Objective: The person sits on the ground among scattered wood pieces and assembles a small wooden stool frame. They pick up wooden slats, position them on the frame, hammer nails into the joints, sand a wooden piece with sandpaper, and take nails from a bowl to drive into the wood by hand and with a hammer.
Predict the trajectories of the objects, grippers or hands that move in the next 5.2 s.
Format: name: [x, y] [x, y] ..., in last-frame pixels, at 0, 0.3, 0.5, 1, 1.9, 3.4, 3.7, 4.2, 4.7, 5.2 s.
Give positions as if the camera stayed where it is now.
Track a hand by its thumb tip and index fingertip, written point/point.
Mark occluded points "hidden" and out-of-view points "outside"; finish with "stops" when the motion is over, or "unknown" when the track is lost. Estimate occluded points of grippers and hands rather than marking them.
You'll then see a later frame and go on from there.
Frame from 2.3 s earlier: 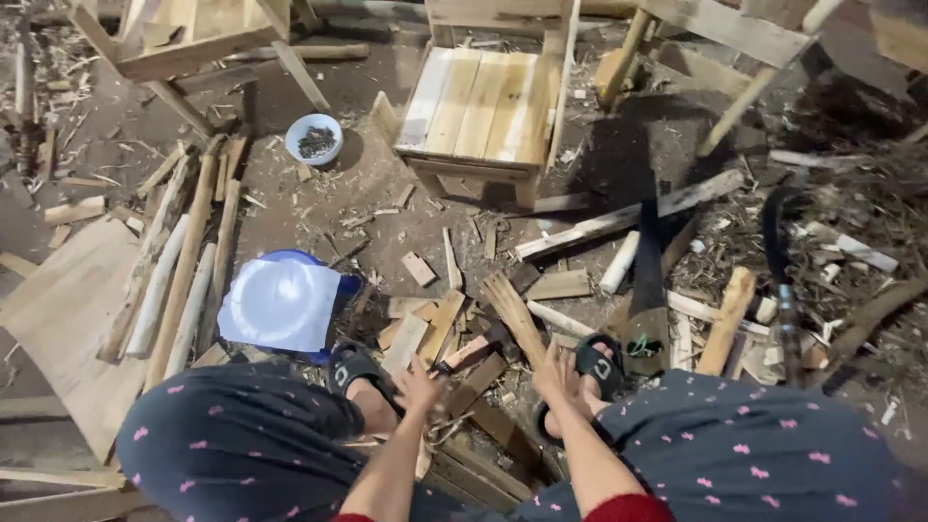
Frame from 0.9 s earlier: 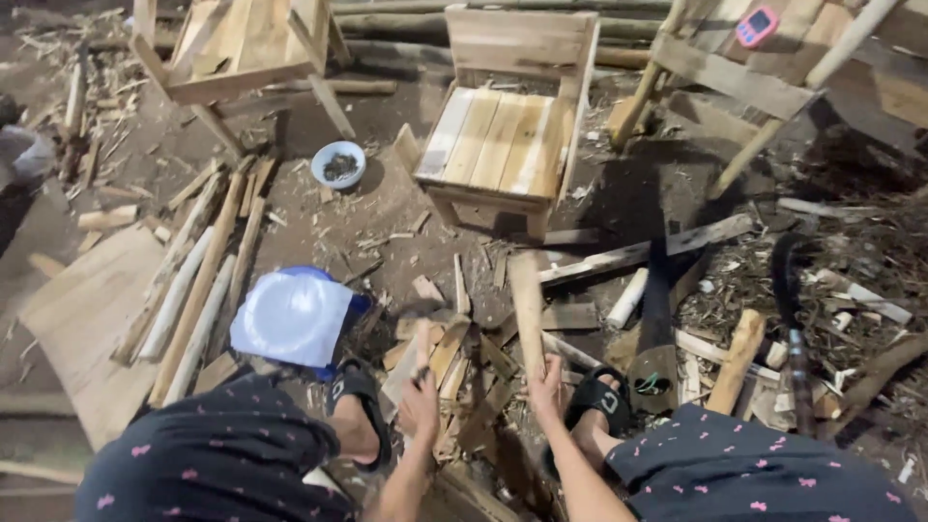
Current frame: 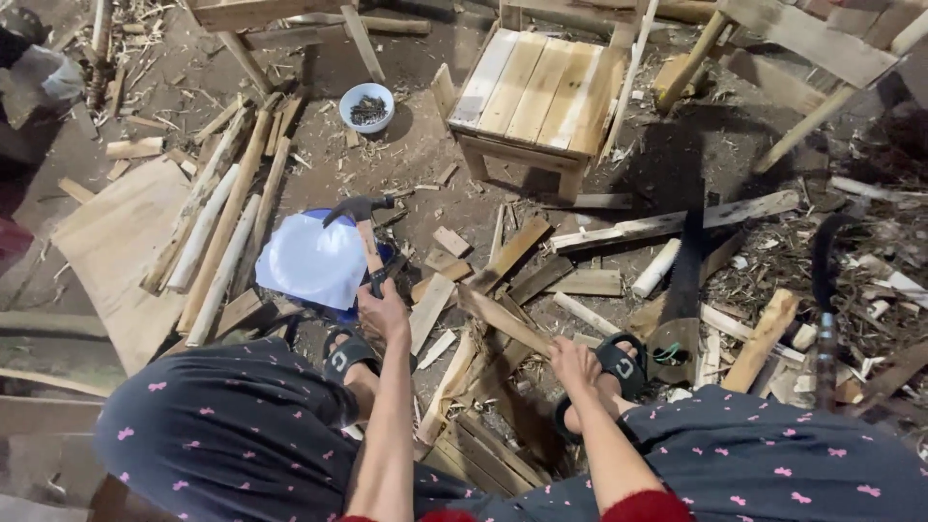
claw hammer: [371, 252] [382, 250] [379, 252] [379, 266] [405, 260] [720, 314] [721, 314] [711, 311] stops
long flat wooden slat: [508, 322] [452, 332] [435, 333] [518, 303] [578, 310] [648, 283] stops
small wooden chair frame: [532, 90] [532, 90] [532, 90] [532, 90] [532, 90] [532, 90] [532, 90] [532, 90] [525, 93] [546, 115]
left hand: [384, 285]/[380, 289] [396, 282]/[385, 285] [392, 291]/[380, 295] [394, 299]/[384, 304] [413, 296]/[407, 299] [523, 335]/[524, 333] [503, 328]/[507, 329] [452, 156]/[411, 153] [453, 143]/[415, 122] [470, 184]/[443, 156]
right hand: [552, 348]/[556, 344] [487, 357]/[481, 353] [477, 366]/[470, 355] [550, 340]/[548, 325] [636, 319]/[637, 317] [707, 323]/[712, 326] [714, 330]/[719, 332] [602, 131]/[635, 134] [575, 164]/[614, 131] [619, 181]/[647, 153]

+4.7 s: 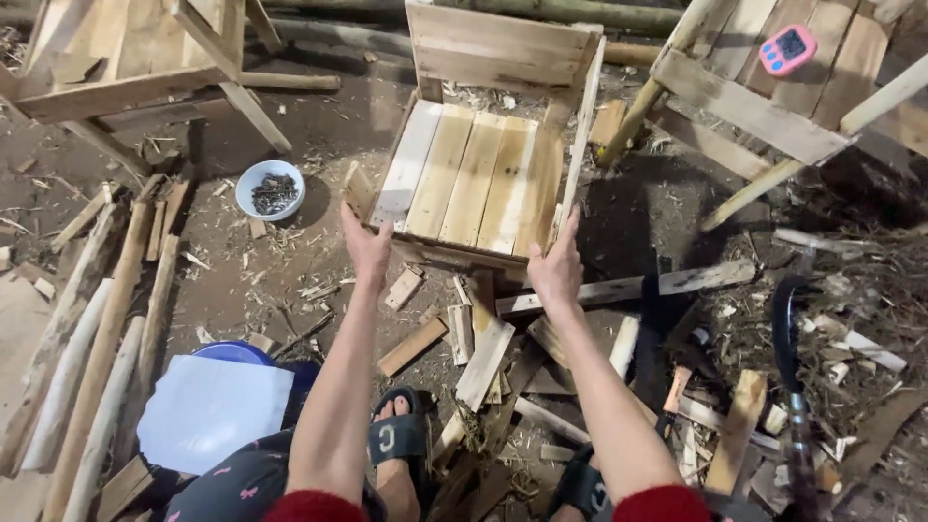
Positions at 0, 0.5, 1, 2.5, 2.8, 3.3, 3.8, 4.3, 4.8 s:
long flat wooden slat: [558, 345] [558, 345] [558, 345] [558, 345] [558, 345] [558, 345] [558, 345] [558, 345] [569, 386]
small wooden chair frame: [471, 174] [498, 205] [508, 214] [515, 209] stops
short pale wooden plank: [484, 364] [484, 364] [484, 364] [484, 364] [484, 364] [484, 364] [494, 382] [479, 391] [466, 396]
left hand: [392, 225]/[343, 202] [417, 277]/[382, 246] [425, 297]/[388, 266] [422, 384]/[415, 375] [418, 393]/[414, 383] [431, 401]/[427, 390] [480, 417]/[464, 389] [455, 414]/[454, 410] [450, 415]/[440, 398]
right hand: [535, 247]/[575, 209] [588, 273]/[615, 239] [611, 306]/[631, 256] [765, 427]/[763, 421] [642, 438]/[663, 451] [695, 428]/[725, 410] [609, 434]/[608, 422] [624, 386]/[636, 363] [575, 394]/[580, 399]

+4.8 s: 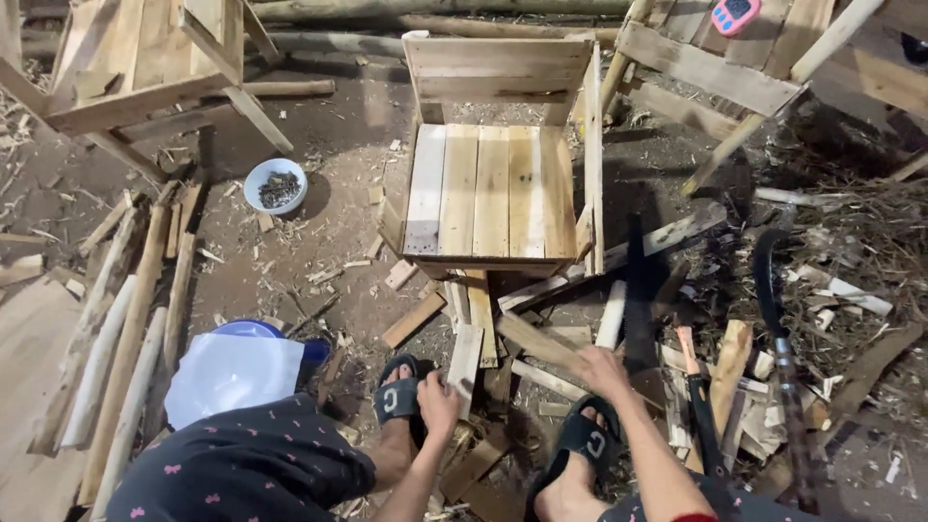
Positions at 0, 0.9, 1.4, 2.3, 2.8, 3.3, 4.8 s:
long flat wooden slat: [558, 352] [368, 126] [382, 117] [404, 141] stops
left hand: [450, 390]/[440, 375] [408, 198]/[382, 180] [384, 177]/[393, 180] [395, 182]/[404, 187] [384, 184]/[393, 184] [387, 184]/[396, 186] [382, 185]/[396, 194]
right hand: [566, 362]/[572, 366] [552, 290]/[542, 280] [560, 286]/[551, 277] [703, 386]/[706, 393] [639, 410]/[657, 408] [644, 416]/[673, 407] [639, 398]/[665, 399]

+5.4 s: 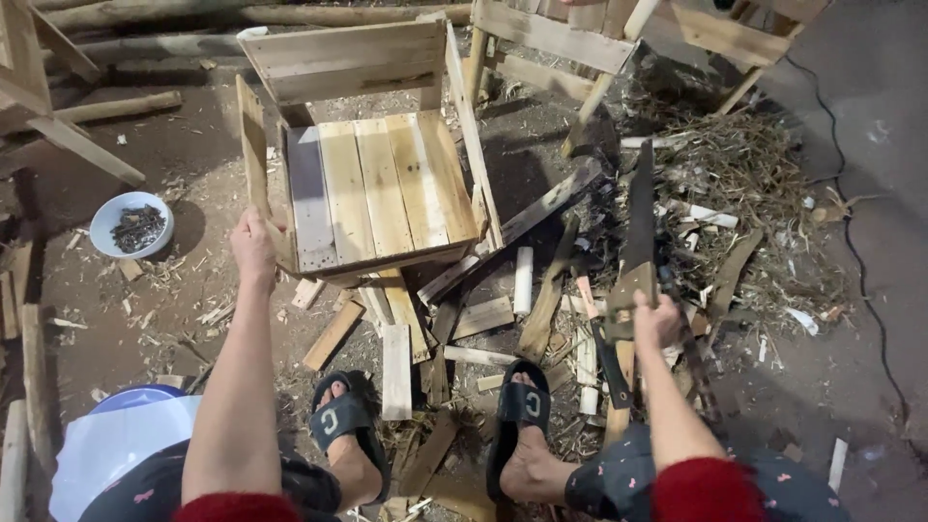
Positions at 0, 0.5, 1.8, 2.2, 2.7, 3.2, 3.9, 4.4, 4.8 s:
hand saw: [638, 239] [642, 253] [634, 232] [631, 228] [586, 233] stops
curved long-handled machete: [676, 297] [676, 297] [676, 297] [676, 297] [676, 297] [667, 283] [640, 274] [613, 247] [613, 247]
left hand: [255, 208]/[274, 217] [250, 210]/[266, 207] [250, 211]/[261, 206] [250, 211]/[260, 206] [252, 213]/[263, 210] [250, 216]/[257, 210] [245, 212]/[255, 211] [240, 208]/[253, 205] [248, 214]/[266, 219]
right hand: [632, 292]/[650, 297] [599, 361]/[623, 349] [671, 302]/[666, 309] [645, 285]/[651, 293] [656, 349]/[679, 343] [649, 372]/[665, 379] [665, 358]/[692, 382] [588, 321]/[601, 300] [413, 347]/[414, 335]

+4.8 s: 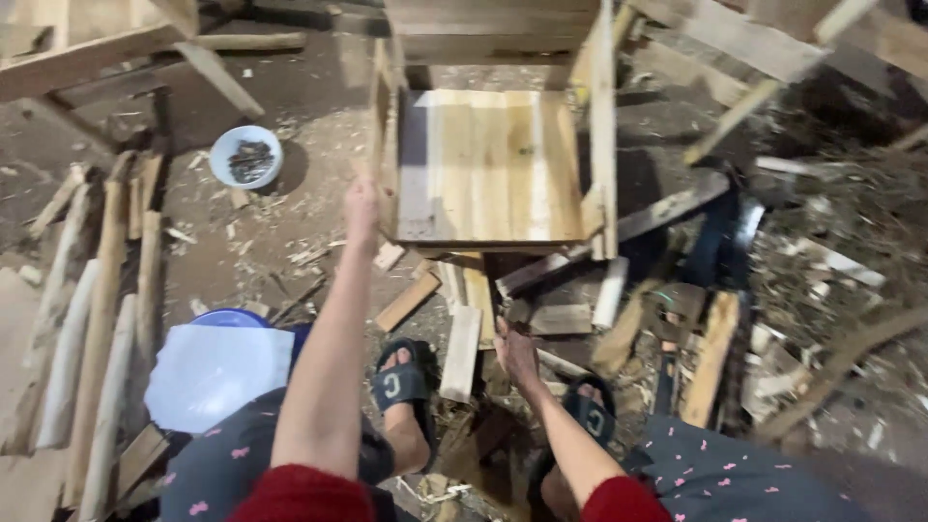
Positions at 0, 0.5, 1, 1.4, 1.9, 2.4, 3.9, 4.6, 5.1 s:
long flat wooden slat: [377, 123] [383, 95] [385, 87] [376, 102] [371, 106] [387, 104] [442, 119] [435, 114] [438, 104]
small wooden chair frame: [487, 162] [487, 162] [487, 162] [487, 162] [478, 162] [491, 166] [534, 186] stops
yellowish wooden plank: [480, 302] [480, 302] [478, 304] [485, 326] stops
left hand: [369, 176]/[383, 183] [380, 167]/[380, 155] [384, 161]/[402, 167] [368, 178]/[368, 163] [362, 169]/[367, 164] [373, 173]/[380, 166] [420, 184]/[420, 169] [417, 175]/[436, 186] [418, 182]/[418, 166]
right hand: [493, 338]/[495, 325] [471, 326]/[494, 315] [483, 323]/[492, 326] [526, 312]/[538, 319] [565, 201]/[585, 190] [588, 224]/[594, 216] [635, 251]/[646, 241] stops

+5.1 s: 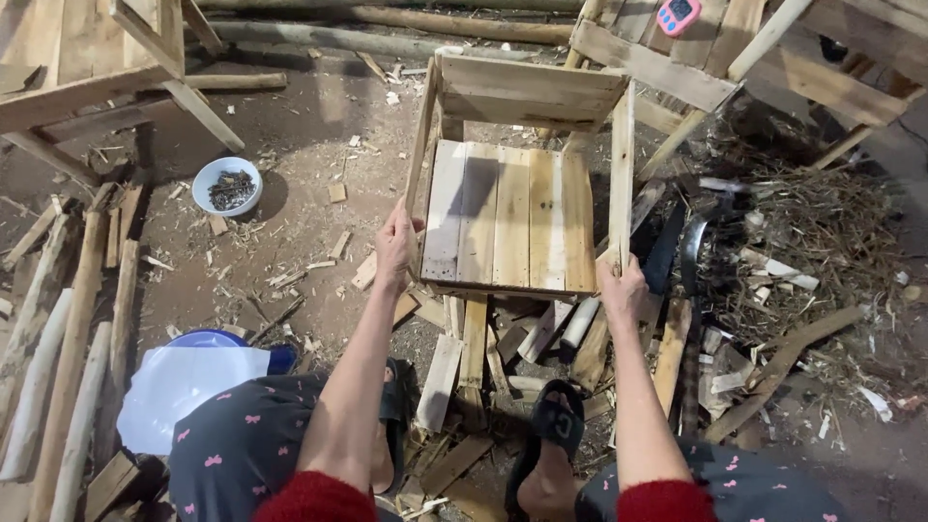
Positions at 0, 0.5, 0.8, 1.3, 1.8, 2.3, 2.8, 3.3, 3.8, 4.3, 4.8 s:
left hand: [405, 208]/[405, 193] [404, 208]/[403, 192] [404, 210]/[402, 194] [395, 201]/[414, 200] [434, 222]/[410, 192] [431, 227]/[408, 190] [432, 226]/[409, 193] [411, 209]/[408, 192] [408, 205]/[409, 188] [402, 195]/[419, 198] [402, 199]/[412, 192]
right hand: [607, 264]/[615, 255] [608, 265]/[617, 257] [607, 265]/[617, 257] [607, 263]/[618, 256] [606, 263]/[617, 257] [605, 269]/[657, 244] [518, 318]/[517, 294] [547, 368]/[550, 359] [504, 391]/[508, 382] [496, 368]/[495, 371] [551, 358]/[560, 351]

